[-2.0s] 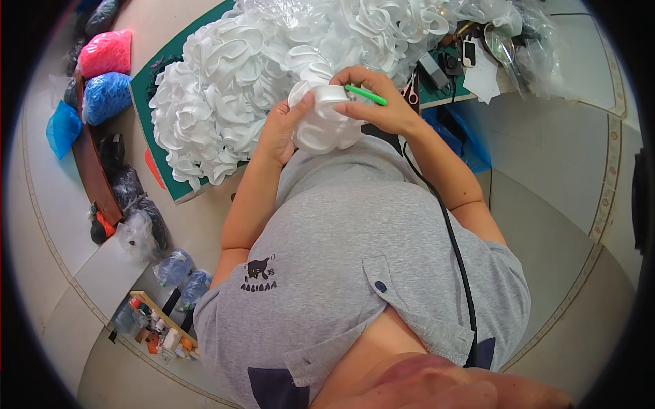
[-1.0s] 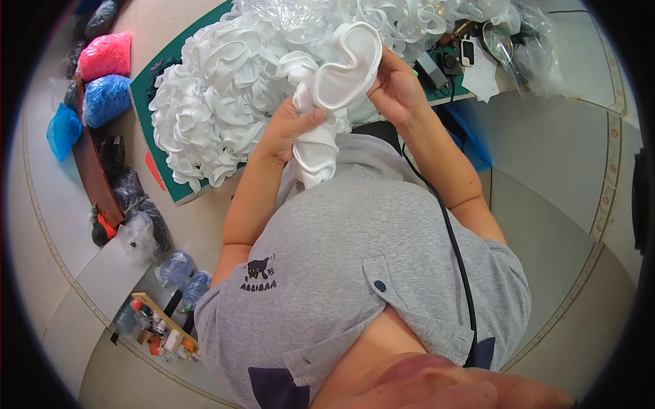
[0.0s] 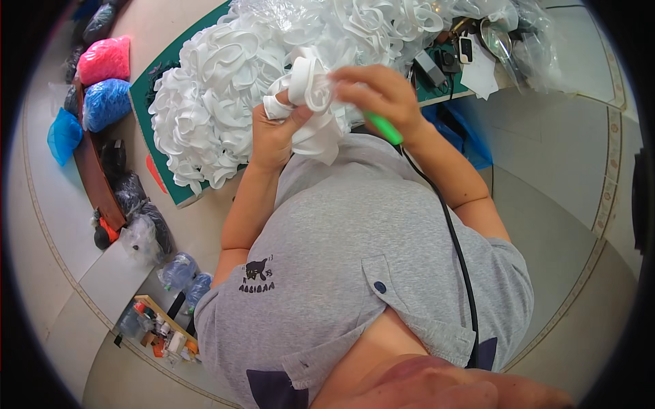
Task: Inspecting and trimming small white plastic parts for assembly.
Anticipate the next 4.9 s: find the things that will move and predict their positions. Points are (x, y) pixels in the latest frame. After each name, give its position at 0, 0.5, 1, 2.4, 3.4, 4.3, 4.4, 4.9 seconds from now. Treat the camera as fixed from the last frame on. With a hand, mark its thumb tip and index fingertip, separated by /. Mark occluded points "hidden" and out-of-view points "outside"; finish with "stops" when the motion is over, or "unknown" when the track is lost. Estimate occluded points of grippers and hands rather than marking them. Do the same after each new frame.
green-handled pick tool: (382, 127) (440, 35) (412, 43) (410, 99) (466, 101) (452, 111) (449, 136) (440, 108)
white looped trim piece: (307, 105) (302, 119) (318, 105) (322, 96) (314, 108) (313, 125) (317, 125) (312, 102)
thin white scrap: hidden (371, 37) (350, 51) hidden (436, 105) (428, 89) (437, 118) hidden
left hand: (309, 110)/(308, 90) (306, 107)/(302, 77) (333, 94)/(338, 103) (348, 103)/(337, 92) (333, 97)/(332, 96) (300, 113)/(309, 104) (295, 122)/(303, 113) (316, 127)/(307, 91)
right hand: (357, 86)/(350, 84) (420, 32)/(397, 33) (402, 42)/(377, 42) (368, 92)/(385, 94) (440, 94)/(455, 99) (428, 104)/(442, 105) (438, 130)/(449, 128) (418, 102)/(412, 93)

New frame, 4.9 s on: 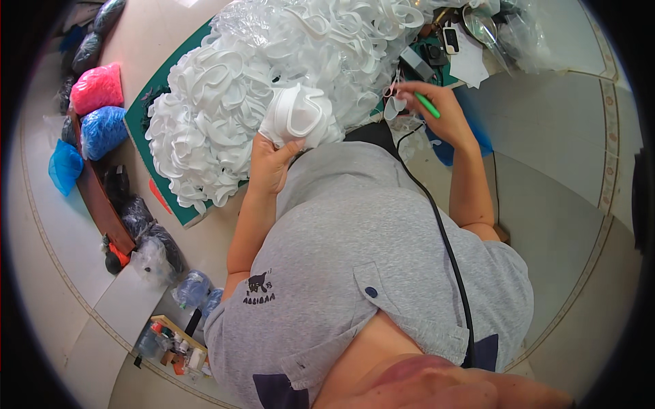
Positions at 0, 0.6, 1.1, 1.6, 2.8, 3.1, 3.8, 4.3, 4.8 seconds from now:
green-handled pick tool: (427, 104) (377, 119) (377, 126) (407, 52) (410, 133) (401, 107) (352, 148) (400, 151) (344, 155)
white looped trim piece: (298, 117) (297, 114) (298, 116) (272, 114) (277, 120) (293, 120) (296, 147) (301, 142) (296, 149)
left hand: (305, 141)/(292, 106) (310, 141)/(306, 116) (306, 143)/(302, 115) (231, 139)/(236, 101) (272, 129)/(282, 119) (286, 126)/(297, 110) (293, 132)/(306, 125) (296, 126)/(317, 106) (304, 123)/(320, 121)
right hand: (404, 102)/(397, 93) (337, 134)/(335, 129) (343, 110)/(335, 105) (377, 49)/(372, 48) (404, 135)/(402, 130) (387, 112)/(385, 110) (324, 133)/(301, 124) (361, 121)/(359, 116) (318, 144)/(301, 133)

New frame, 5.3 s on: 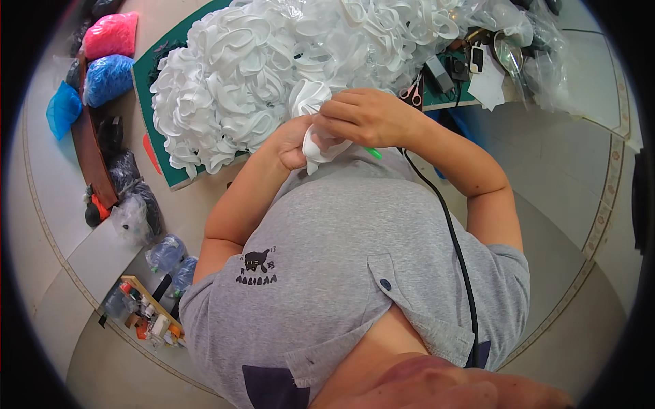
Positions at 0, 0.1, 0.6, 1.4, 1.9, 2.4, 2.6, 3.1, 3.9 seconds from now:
green-handled pick tool: (372, 151) (377, 150) (431, 147) (409, 111) (383, 121) (370, 134) (374, 90) (367, 133) (432, 90)
white looped trim piece: (316, 128) (317, 127) (304, 106) (321, 110) (316, 109) (311, 108) (305, 101) (317, 103) (377, 75)
left hand: (332, 116)/(341, 118) (331, 111)/(344, 116) (290, 85)/(318, 76) (321, 111)/(317, 99) (313, 97)/(315, 94) (313, 97)/(315, 96) (310, 98)/(309, 93) (317, 105)/(322, 90) (299, 103)/(291, 92)
right hand: (341, 135)/(324, 123) (346, 134)/(328, 121) (419, 137)/(417, 131) (368, 102)/(356, 90) (335, 114)/(334, 106) (339, 113)/(335, 106) (337, 92)/(336, 89) (352, 108)/(342, 99) (415, 56)/(425, 53)

